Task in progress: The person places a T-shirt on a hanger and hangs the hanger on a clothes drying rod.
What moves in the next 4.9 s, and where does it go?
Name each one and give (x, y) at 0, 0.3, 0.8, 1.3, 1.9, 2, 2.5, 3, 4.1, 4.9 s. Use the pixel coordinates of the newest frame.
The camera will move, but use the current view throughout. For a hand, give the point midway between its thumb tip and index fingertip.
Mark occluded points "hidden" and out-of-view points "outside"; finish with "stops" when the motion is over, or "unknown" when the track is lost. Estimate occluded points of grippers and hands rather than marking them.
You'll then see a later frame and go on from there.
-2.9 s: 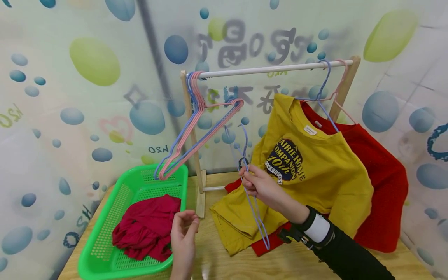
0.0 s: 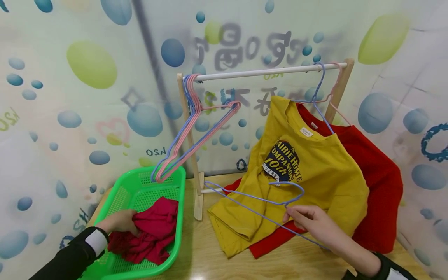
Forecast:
blue wire hanger: (281, 208) (283, 208) (288, 206) (295, 205) (306, 204) (306, 204) (304, 205) (303, 205) (302, 205) (310, 203)
magenta T-shirt: hidden (144, 232) (140, 228) (181, 237) (237, 231) (239, 232) (242, 233) (243, 242) hidden (228, 227)
right hand: (292, 214) (294, 215) (299, 212) (307, 210) (320, 210) (320, 210) (317, 211) (317, 213) (316, 212) (322, 209)

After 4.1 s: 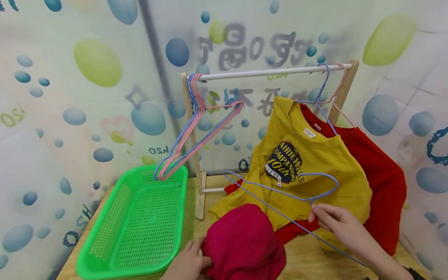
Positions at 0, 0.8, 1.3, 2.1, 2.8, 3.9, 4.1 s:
magenta T-shirt: hidden (230, 226) (222, 226) (218, 224) (221, 225) stops

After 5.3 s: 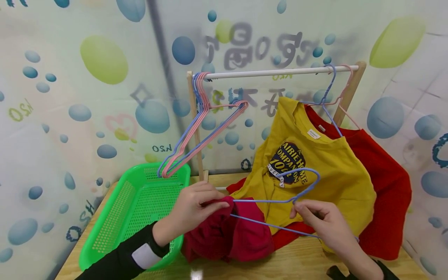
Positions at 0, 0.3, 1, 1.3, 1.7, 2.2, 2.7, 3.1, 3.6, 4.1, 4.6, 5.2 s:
blue wire hanger: (287, 206) (284, 206) (273, 205) (269, 205) (263, 205) (257, 207) (253, 207) (247, 196) (225, 168) (214, 162) (211, 166) (208, 171)
magenta T-shirt: (228, 231) (228, 231) (228, 232) (227, 232) (226, 232) (225, 232) (226, 231) (222, 228) (215, 214) (220, 213) (233, 211) (243, 213)
left hand: (233, 204) (234, 205) (236, 206) (236, 207) (238, 207) (243, 209) (247, 210) (240, 199) (222, 174) (214, 170) (209, 174) (206, 182)
right hand: (300, 211) (297, 211) (285, 209) (280, 209) (273, 210) (266, 212) (262, 212) (273, 198) (252, 224) (272, 205) (302, 184) (321, 182)

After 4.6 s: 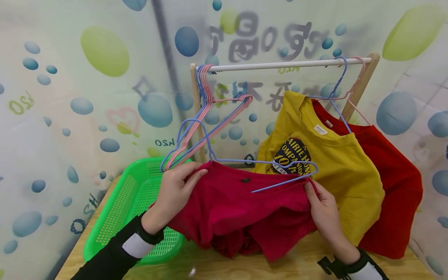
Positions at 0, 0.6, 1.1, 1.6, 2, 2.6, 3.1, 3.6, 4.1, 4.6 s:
blue wire hanger: (215, 163) (212, 168) (210, 176) (214, 183) (217, 185) (225, 187) (230, 188) (235, 188) (239, 189) (244, 193)
magenta T-shirt: (237, 208) (248, 210) (247, 214) (247, 217) (245, 218) (243, 221) (243, 222) (243, 222) (244, 223) (249, 224)
left hand: (213, 171) (209, 179) (208, 189) (210, 193) (214, 195) (221, 196) (226, 198) (231, 197) (235, 197) (239, 200)
right hand: (309, 182) (328, 181) (318, 182) (316, 187) (312, 187) (304, 190) (299, 198) (295, 199) (292, 201) (285, 203)

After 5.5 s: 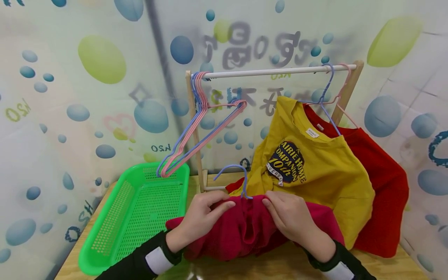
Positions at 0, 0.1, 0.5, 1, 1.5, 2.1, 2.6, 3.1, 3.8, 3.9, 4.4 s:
blue wire hanger: (245, 197) (246, 198) (248, 197) (255, 195) (265, 192) (273, 190) (279, 188) (281, 185) stops
left hand: (239, 206) (240, 207) (243, 207) (248, 205) (204, 206) (187, 204) (194, 197) (198, 201) (193, 196) (193, 193) (206, 194)
right hand: (272, 205) (271, 205) (267, 204) (271, 201) (280, 198) (287, 196) (291, 193) (295, 190) stops

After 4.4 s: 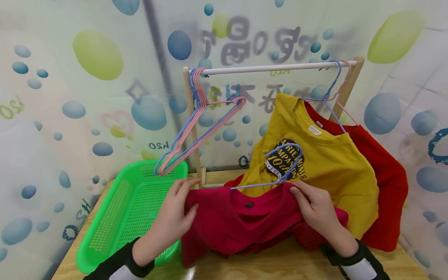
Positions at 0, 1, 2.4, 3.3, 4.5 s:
blue wire hanger: (280, 183) (276, 185) (241, 179) (230, 173) (238, 176)
magenta T-shirt: (252, 220) (251, 223) (244, 223) (246, 218) (240, 221)
left hand: (205, 193) (213, 196) (200, 199) (193, 194) (198, 191)
right hand: (296, 189) (290, 191) (304, 196) (337, 197) (299, 196)

